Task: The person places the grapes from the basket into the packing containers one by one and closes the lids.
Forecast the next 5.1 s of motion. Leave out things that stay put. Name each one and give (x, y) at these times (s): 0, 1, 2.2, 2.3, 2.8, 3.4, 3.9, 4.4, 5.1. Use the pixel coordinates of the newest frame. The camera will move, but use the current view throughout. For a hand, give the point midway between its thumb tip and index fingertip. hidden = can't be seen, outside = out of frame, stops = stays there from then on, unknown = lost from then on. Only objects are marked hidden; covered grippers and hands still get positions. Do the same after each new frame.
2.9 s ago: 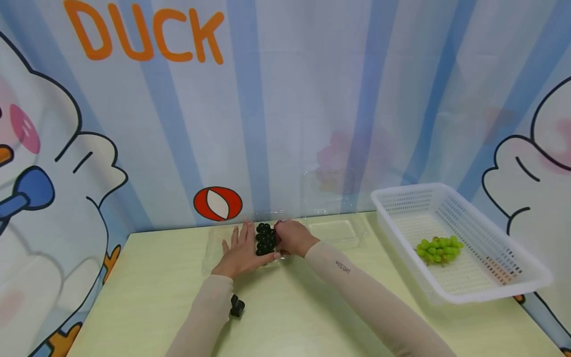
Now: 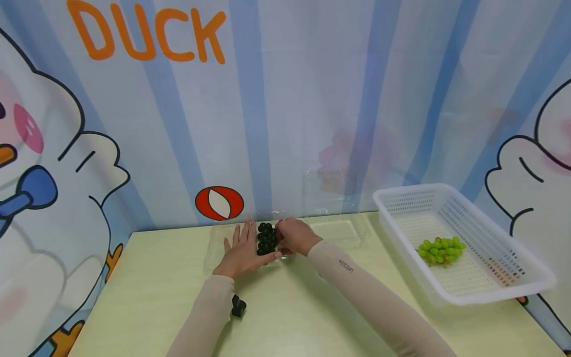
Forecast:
left hand: (267, 232) (261, 230) (244, 251) (244, 253) (246, 255) (241, 255) (232, 251) (226, 243) (237, 234)
right hand: (279, 239) (287, 218) (289, 213) (289, 213) (290, 214) (290, 214) (290, 213) (290, 212) (286, 210)

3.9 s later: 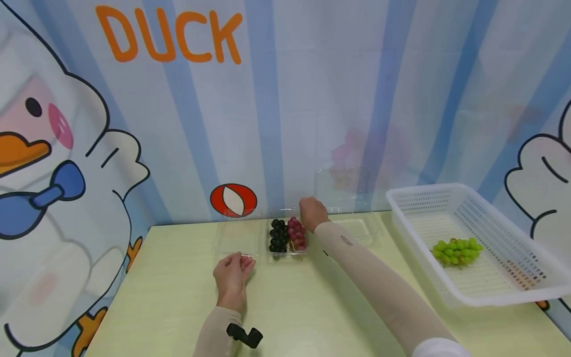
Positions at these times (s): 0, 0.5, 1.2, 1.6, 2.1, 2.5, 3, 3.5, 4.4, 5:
left hand: (245, 247) (239, 238) (250, 230) (262, 229) (274, 233) (281, 239) (285, 244) (286, 245) (286, 229) (292, 223)
right hand: (302, 211) (301, 209) (298, 208) (300, 206) (298, 197) (300, 197) (300, 198) (302, 200) (299, 202) (297, 201)

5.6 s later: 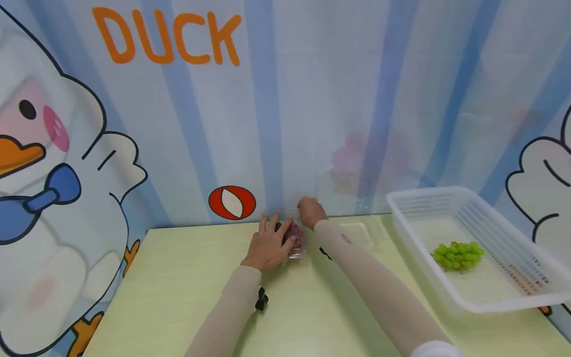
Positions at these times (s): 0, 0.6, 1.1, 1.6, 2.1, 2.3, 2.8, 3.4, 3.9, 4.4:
right hand: (298, 207) (303, 230) (304, 232) stops

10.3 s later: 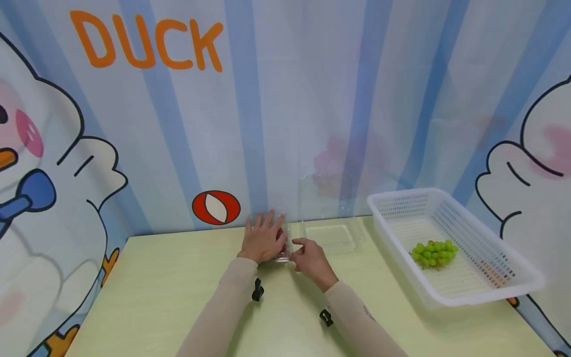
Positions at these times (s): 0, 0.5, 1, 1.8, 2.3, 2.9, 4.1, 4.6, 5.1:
right hand: (290, 242) (291, 245) (300, 240) (325, 230) (353, 229) (386, 227) (411, 237) (416, 245) (419, 245)

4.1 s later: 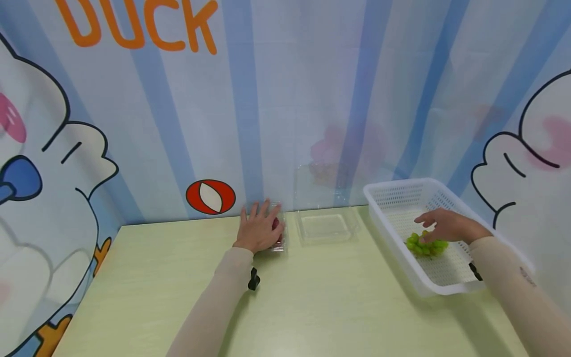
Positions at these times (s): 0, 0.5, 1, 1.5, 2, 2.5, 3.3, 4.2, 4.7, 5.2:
bunch of green grapes: (426, 244) (426, 244) (426, 244) (427, 242) (427, 242) (428, 243) (432, 243) (432, 242) (434, 240) (436, 236)
right hand: (406, 228) (411, 235) (414, 235) (414, 236) (413, 241) (414, 243) (413, 241) (412, 237) (410, 235) (412, 227)

